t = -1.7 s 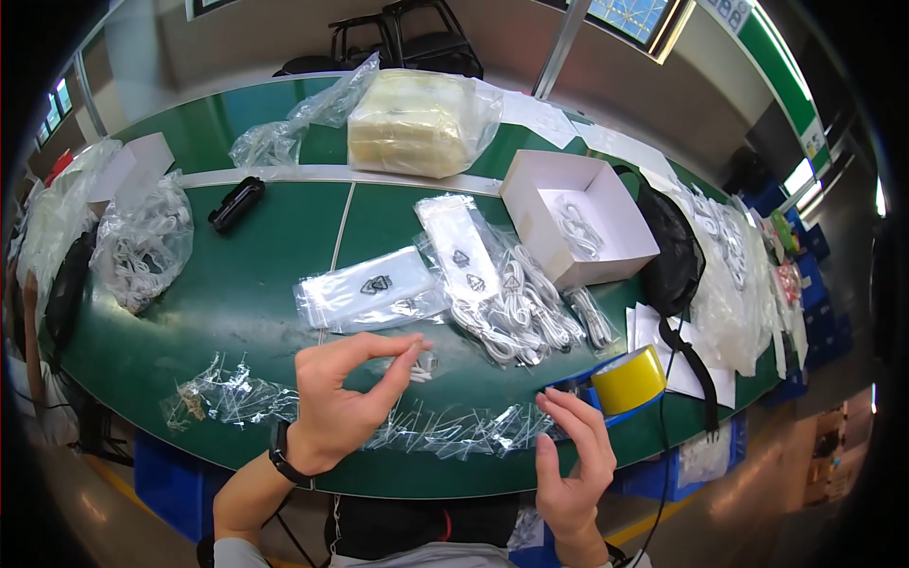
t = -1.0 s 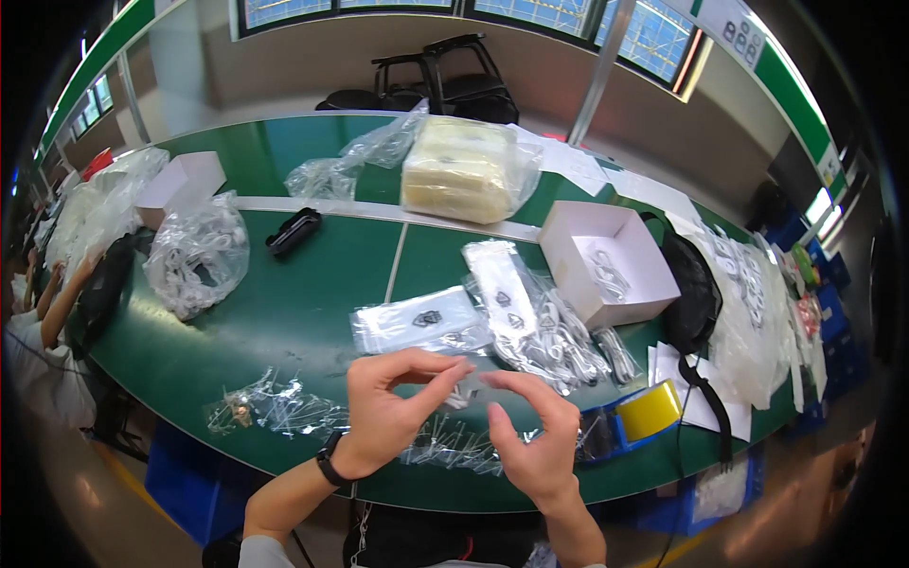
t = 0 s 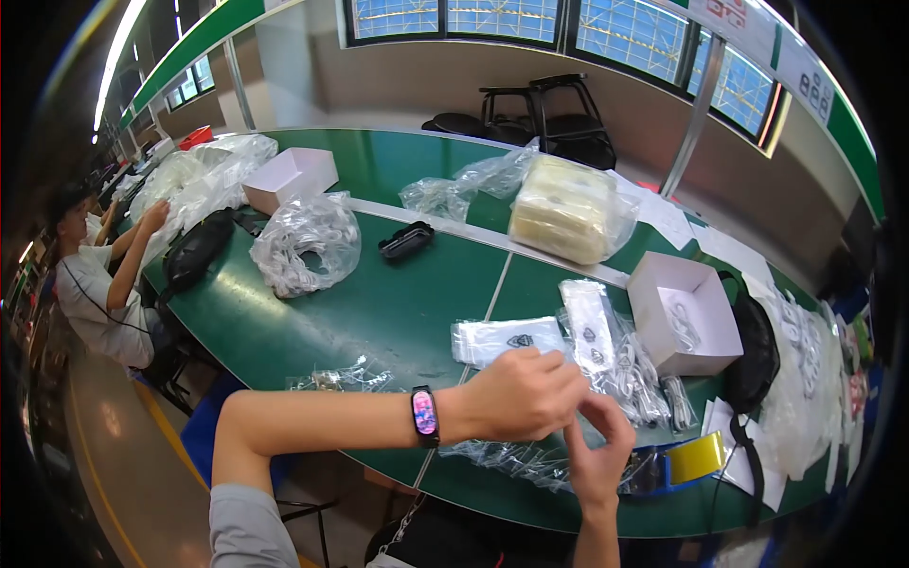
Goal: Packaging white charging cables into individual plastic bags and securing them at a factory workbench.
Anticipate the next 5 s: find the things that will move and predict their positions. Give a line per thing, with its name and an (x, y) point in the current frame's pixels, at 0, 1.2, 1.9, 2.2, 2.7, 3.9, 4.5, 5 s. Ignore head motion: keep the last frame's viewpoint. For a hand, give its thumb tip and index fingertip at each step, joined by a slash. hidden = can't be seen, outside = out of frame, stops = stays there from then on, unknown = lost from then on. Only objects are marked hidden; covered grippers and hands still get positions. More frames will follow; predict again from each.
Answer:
white coiled cable in clear bag: hidden (556, 413) (582, 427) (576, 416) (571, 421) (562, 447) (559, 436) (561, 429)
left hand: (564, 401)/(557, 396) (544, 393)/(531, 398) (557, 449)/(574, 392) (570, 451)/(580, 395) (554, 420)/(557, 410) (538, 422)/(554, 416) (531, 423)/(547, 423) (534, 432)/(546, 420)
right hand: (563, 418)/(577, 397) (582, 410)/(591, 405) (597, 404)/(599, 402) (597, 406)/(602, 405) (606, 406)/(607, 405) (590, 425)/(589, 412) (590, 437)/(583, 425) (580, 430)/(580, 415)

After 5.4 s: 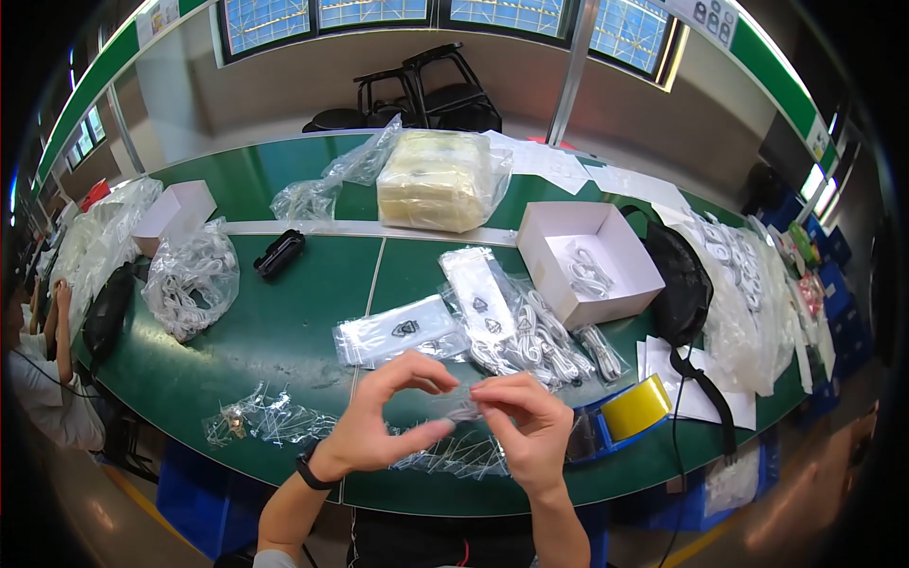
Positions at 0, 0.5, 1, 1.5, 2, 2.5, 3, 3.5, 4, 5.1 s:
white coiled cable in clear bag: (460, 409) (461, 419) (457, 427) (634, 250) (593, 268) stops
white coiled cable in clear bag: (491, 358) (491, 358) (491, 358) (491, 358) (476, 354) (444, 372) (403, 383) (409, 389) (409, 390) (452, 415)
left hand: (447, 422)/(453, 390) (454, 404)/(458, 396) (452, 408)/(462, 403) (426, 376)/(437, 377) (428, 371)/(438, 376) (431, 370)/(429, 330) (406, 355)/(417, 346) (423, 360)/(434, 354) (426, 362)/(430, 351) (446, 393)/(453, 381)
right hand: (485, 408)/(477, 395) (482, 399)/(483, 389) (487, 417)/(482, 407) (648, 238)/(652, 247) (480, 368)/(500, 351) (453, 388)/(478, 367) (412, 404)/(442, 372) (451, 360)/(459, 355) (440, 360)/(435, 343) (469, 390)/(469, 381)

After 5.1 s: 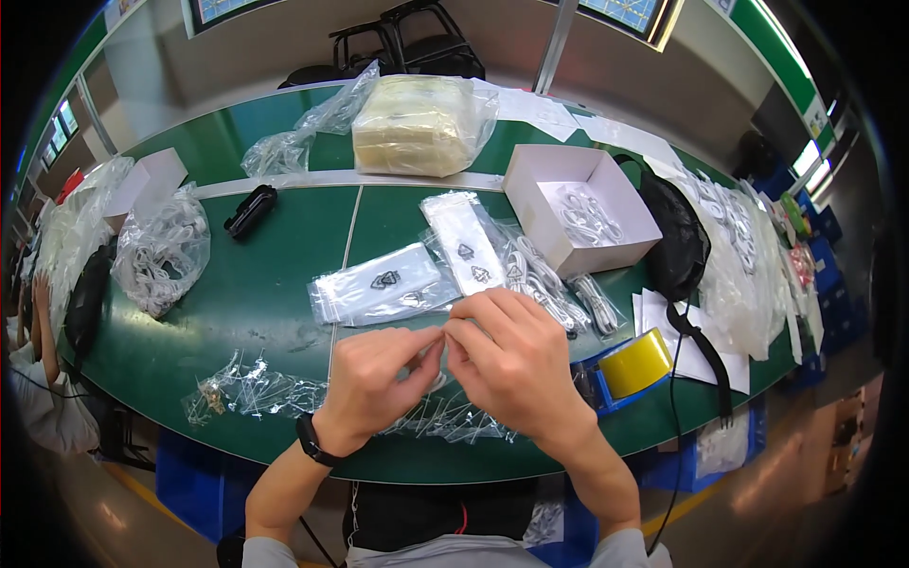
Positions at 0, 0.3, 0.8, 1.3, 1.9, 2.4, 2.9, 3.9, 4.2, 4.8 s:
white coiled cable in clear bag: (439, 375) (431, 372) (407, 367) (367, 359) (334, 341) (265, 333) (259, 336) (352, 366) (354, 352) (407, 360)
thin clear adhesive backing strip: hidden hidden (463, 303) (547, 341) (452, 412) hidden hidden hidden hidden hidden
left hand: (431, 348)/(439, 334) (428, 340)/(435, 328) (414, 334)/(421, 315) (377, 328)/(380, 311) (328, 302)/(329, 287) (300, 297)/(303, 280) (309, 295)/(313, 281) (380, 313)/(391, 302) (377, 306)/(390, 295) (398, 327)/(412, 318)
right hand: (457, 345)/(457, 334) (457, 331)/(458, 321) (490, 287)/(478, 285) (588, 331)/(570, 324) (476, 417)/(468, 405) (399, 436)/(390, 421) (403, 442)/(402, 407) (430, 330)/(434, 316) (431, 335)/(436, 323) (464, 317)/(461, 317)

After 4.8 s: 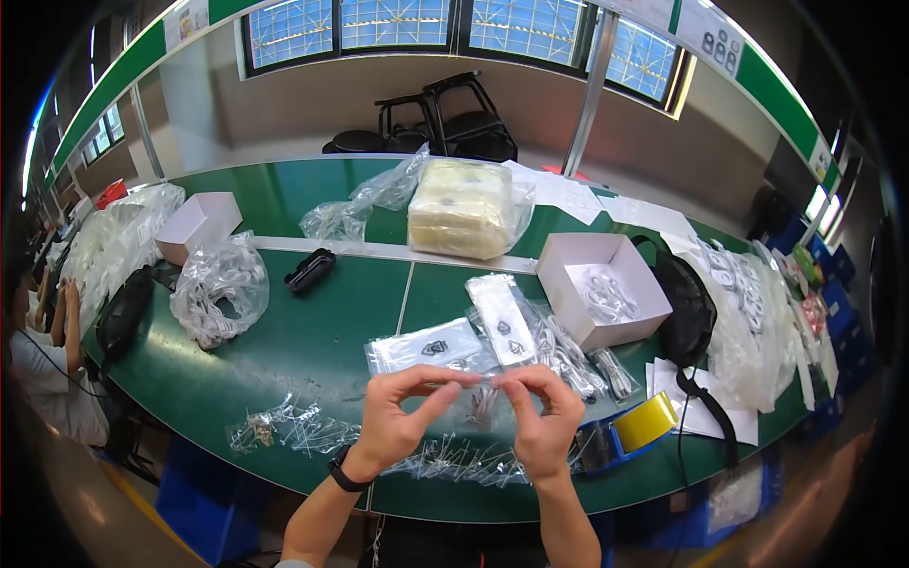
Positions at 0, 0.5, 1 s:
white coiled cable in clear bag: (480, 405) (472, 414) (479, 430)
left hand: (455, 387)/(465, 380) (454, 385)/(460, 377) (446, 407)/(463, 399)
right hand: (507, 381)/(504, 381) (501, 391)/(500, 384) (512, 404)/(506, 398)

